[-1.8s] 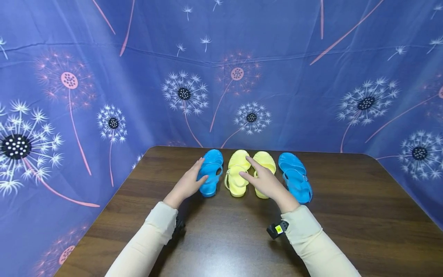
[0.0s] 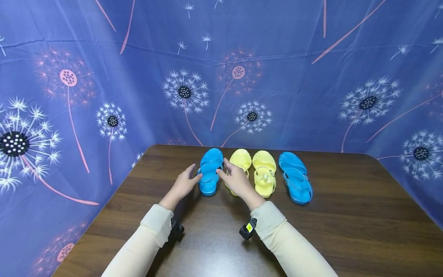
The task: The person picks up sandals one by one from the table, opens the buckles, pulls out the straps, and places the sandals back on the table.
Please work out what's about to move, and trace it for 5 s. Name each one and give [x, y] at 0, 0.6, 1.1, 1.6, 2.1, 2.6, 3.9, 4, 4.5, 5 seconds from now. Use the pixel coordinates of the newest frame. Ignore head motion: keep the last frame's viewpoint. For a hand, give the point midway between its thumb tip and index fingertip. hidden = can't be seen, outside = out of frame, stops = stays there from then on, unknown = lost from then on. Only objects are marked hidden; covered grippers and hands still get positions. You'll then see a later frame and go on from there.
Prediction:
blue sandal: [210, 172] [210, 172] [210, 172] [210, 172] [210, 172] [211, 172] [210, 183] [209, 183] [208, 187] [208, 188]
left hand: [201, 169] [200, 173] [203, 175] [203, 176] [204, 176] [205, 176] [202, 188] [201, 189] [200, 193] [200, 194]
right hand: [224, 163] [221, 168] [219, 171] [218, 175] [219, 175] [219, 176] [218, 187] [217, 189] [215, 193] [216, 194]

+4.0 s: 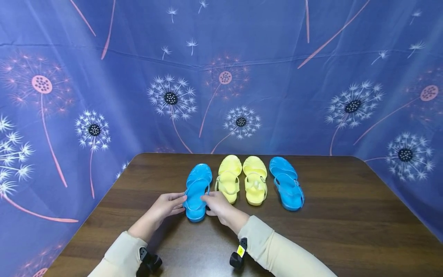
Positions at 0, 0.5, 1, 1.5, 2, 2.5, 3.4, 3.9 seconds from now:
blue sandal: [198, 192] [196, 195] [197, 196] [195, 201] [194, 203] [195, 205] stops
left hand: [189, 198] [188, 202] [188, 204] [187, 207] [186, 210] [187, 214] stops
right hand: [206, 197] [204, 201] [205, 203] [204, 208] [203, 210] [203, 214] [201, 217] [205, 200]

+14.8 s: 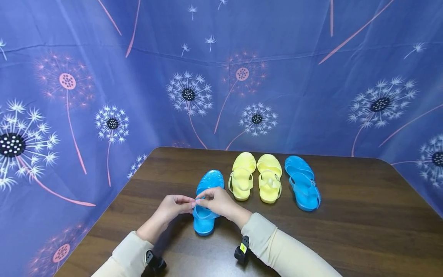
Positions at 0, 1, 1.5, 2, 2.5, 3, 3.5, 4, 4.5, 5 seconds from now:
right hand: [199, 203] [198, 202] [200, 201] [203, 198] [204, 195] [204, 203] stops

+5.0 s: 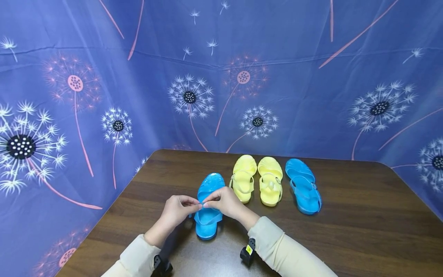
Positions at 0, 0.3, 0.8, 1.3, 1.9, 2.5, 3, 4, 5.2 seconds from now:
left hand: [204, 208] [204, 208] [204, 207] [203, 209] [202, 209] [202, 209] [201, 209] [198, 208] [194, 210]
right hand: [206, 206] [207, 205] [208, 205] [207, 208] [208, 207] [210, 207] [211, 206] [213, 203] [217, 200]

